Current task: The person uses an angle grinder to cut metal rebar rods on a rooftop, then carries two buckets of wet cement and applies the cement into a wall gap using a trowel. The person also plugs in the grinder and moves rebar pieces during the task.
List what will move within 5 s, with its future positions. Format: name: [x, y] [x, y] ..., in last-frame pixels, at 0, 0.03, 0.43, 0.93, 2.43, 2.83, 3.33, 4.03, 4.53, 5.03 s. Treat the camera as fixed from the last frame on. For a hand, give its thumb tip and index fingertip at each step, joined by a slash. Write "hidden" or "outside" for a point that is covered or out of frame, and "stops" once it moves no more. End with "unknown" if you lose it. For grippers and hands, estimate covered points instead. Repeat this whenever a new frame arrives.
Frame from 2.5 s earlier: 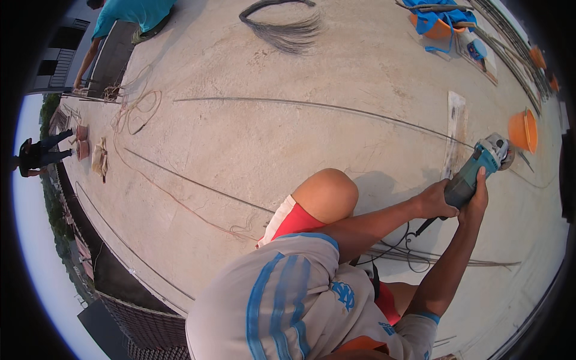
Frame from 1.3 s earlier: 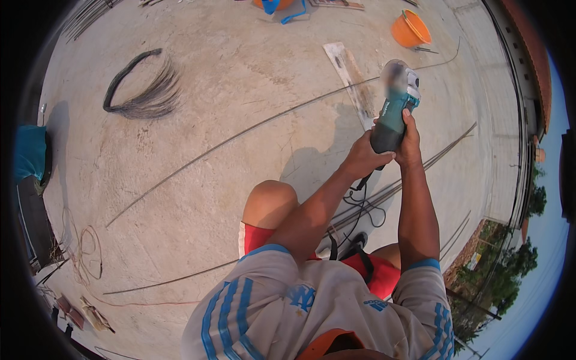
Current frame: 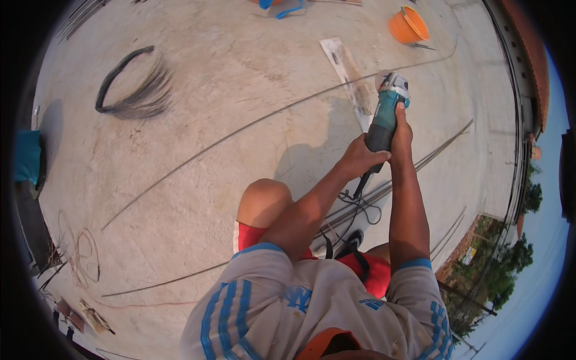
teal angle grinder: [385, 117] [385, 118] [396, 120] [383, 113] [329, 111] stops
left hand: [388, 156]/[379, 144] [388, 155]/[380, 144] [390, 156]/[392, 153] [385, 162]/[365, 167] [265, 118]/[256, 123] stops
right hand: [400, 105]/[383, 112] [401, 105]/[382, 112] [397, 131]/[377, 125] [376, 127]/[377, 127] [331, 123]/[333, 122] [328, 124]/[330, 123] [327, 123]/[328, 122] stops

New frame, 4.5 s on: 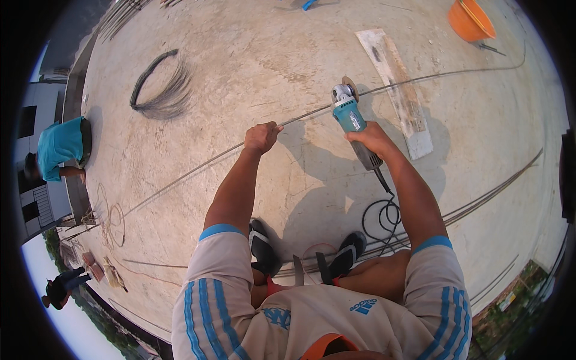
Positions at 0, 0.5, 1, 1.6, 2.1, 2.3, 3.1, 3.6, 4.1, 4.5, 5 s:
teal angle grinder: [353, 122] [353, 122] [353, 122] [352, 121] [355, 117] [381, 98] [379, 97] [390, 102] [447, 166] [442, 178] [438, 179]
left hand: [281, 128]/[273, 132] [280, 127]/[272, 132] [280, 127]/[273, 131] [282, 126]/[274, 131] [283, 130]/[275, 133] [282, 129]/[275, 127] [374, 100]/[356, 79] [375, 121]/[364, 108] [310, 153]/[306, 147] [296, 170]/[291, 164] [307, 171]/[304, 166]
right hand: [349, 137]/[355, 136] [348, 137]/[354, 137] [350, 138]/[354, 137] [350, 137]/[355, 137] [352, 132]/[356, 132] [373, 112]/[377, 112] [370, 107]/[368, 108] [382, 111]/[383, 113] [434, 178]/[447, 183] [428, 184]/[440, 193] [425, 182]/[436, 192]

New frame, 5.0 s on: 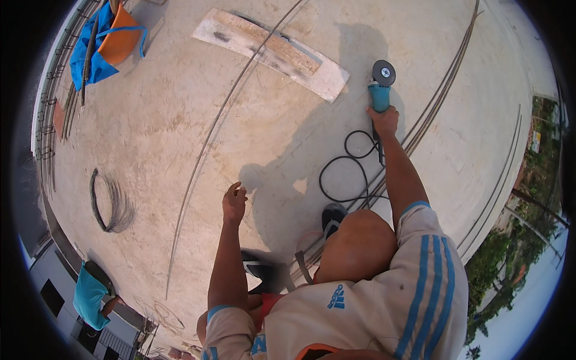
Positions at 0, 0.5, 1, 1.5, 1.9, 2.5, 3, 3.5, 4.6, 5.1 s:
teal angle grinder: [381, 96] [379, 114] stops
black power plug with cord: hidden hidden hidden [352, 268] [352, 268] [341, 293] outside [398, 343] hidden hidden
white extension socket with orange cord: hidden hidden hidden [343, 272] [343, 272] [333, 291] outside outside [360, 216] [360, 216]
left hand: [243, 189]/[240, 183] [222, 202]/[224, 207] [223, 323]/[226, 322] [263, 359]/[264, 354] [335, 349]/[333, 345] [339, 310]/[324, 299] outside/[360, 354] outside/[311, 357] outside [200, 355]/[202, 341]
right hand: [368, 110]/[388, 110] [343, 165]/[350, 149] [397, 314]/[404, 304] [391, 304]/[394, 294] [367, 271]/[367, 264] [347, 291]/[350, 284] outside/[375, 355] [406, 337]/[404, 340] [478, 287]/[474, 283] [418, 224]/[418, 202]

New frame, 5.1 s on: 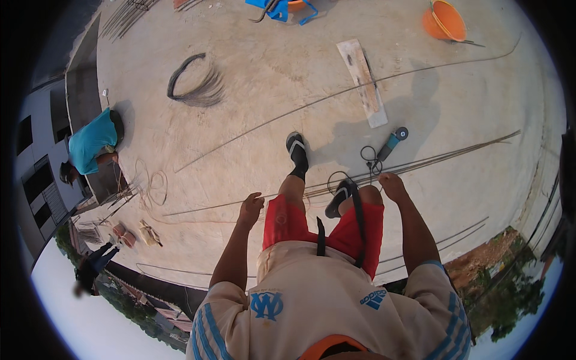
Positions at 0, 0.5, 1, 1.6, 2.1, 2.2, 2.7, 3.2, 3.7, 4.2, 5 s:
straight rebar rod: [275, 119] [275, 119] [289, 133] [298, 152] [337, 130] [343, 123] [375, 88] [252, 173] [198, 183] [267, 188] [414, 132]
long rebar rod with curved end: hidden hidden hidden hidden hidden hidden hidden [471, 53] [410, 60] [451, 49] [451, 49]
left hand: [261, 199]/[260, 194] [275, 213]/[273, 215] [271, 175]/[255, 158] [255, 182]/[231, 201] [315, 179]/[288, 205] [327, 171]/[300, 199] [391, 110]/[363, 139] [277, 213]/[249, 234] [167, 301]/[194, 271] [284, 217]/[276, 246] [458, 135]/[442, 114]
right hand: [379, 179]/[381, 177] [347, 94]/[344, 87] [355, 104]/[358, 100] [437, 80]/[442, 80] [511, 52]/[517, 56] [519, 50]/[521, 52] unknown

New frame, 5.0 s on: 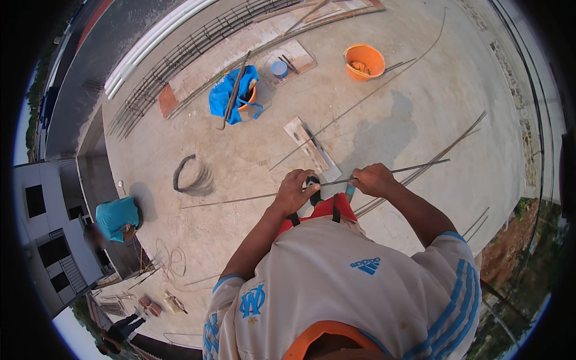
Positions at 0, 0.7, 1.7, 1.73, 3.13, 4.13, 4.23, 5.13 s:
straight rebar rod: [324, 184] [373, 128] [331, 77] stops
long rebar rod with curved end: [375, 90] [375, 90] [375, 90] [375, 90] [287, 197] [206, 275] [216, 285] [242, 334]
left hand: [314, 184]/[307, 175] [251, 229]/[250, 229] [290, 168]/[286, 164] [291, 165]/[286, 161] [213, 292]/[209, 289] [185, 350]/[189, 347] [196, 350]/[199, 347] outside
right hand: [353, 184]/[361, 180] [373, 129]/[372, 133] [318, 217]/[322, 207] [319, 217]/[322, 206] [283, 206]/[289, 198] [291, 206]/[298, 197] [279, 225]/[285, 215] [277, 315]/[284, 310]

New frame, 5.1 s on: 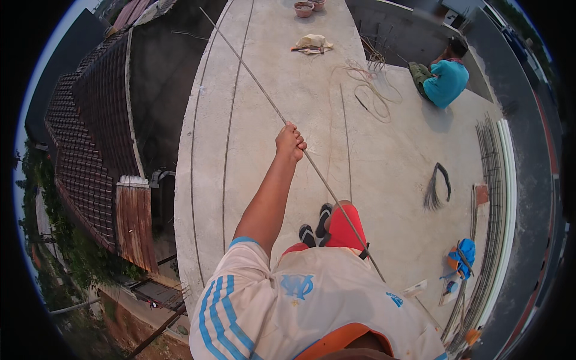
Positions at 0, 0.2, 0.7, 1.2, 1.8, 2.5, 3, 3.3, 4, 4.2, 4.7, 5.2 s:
long rebar rod with curved end: [331, 193] [326, 181] [293, 151] [281, 81] [258, 47] [251, 53] [255, 73] [253, 27] stops
left hand: [288, 121]/[294, 127] [278, 90]/[286, 94] [265, 55]/[268, 57] [257, 22]/[260, 25] [253, 11]/[255, 12] [255, 27]/[255, 29] [229, 58]/[227, 62] [214, 51]/[213, 55] [215, 24]/[215, 28] [221, 17]/[220, 21] outside/[244, 2] outside
right hand: [388, 296]/[391, 304] [373, 270]/[377, 281] [324, 190]/[333, 206] [270, 104]/[271, 118] [250, 55]/[251, 63] [254, 54]/[254, 58] [259, 70]/[263, 72] [258, 60]/[262, 63] [269, 31]/[267, 33] [278, 22]/[277, 24] [299, 0]/[299, 4] [315, 1]/[320, 7]

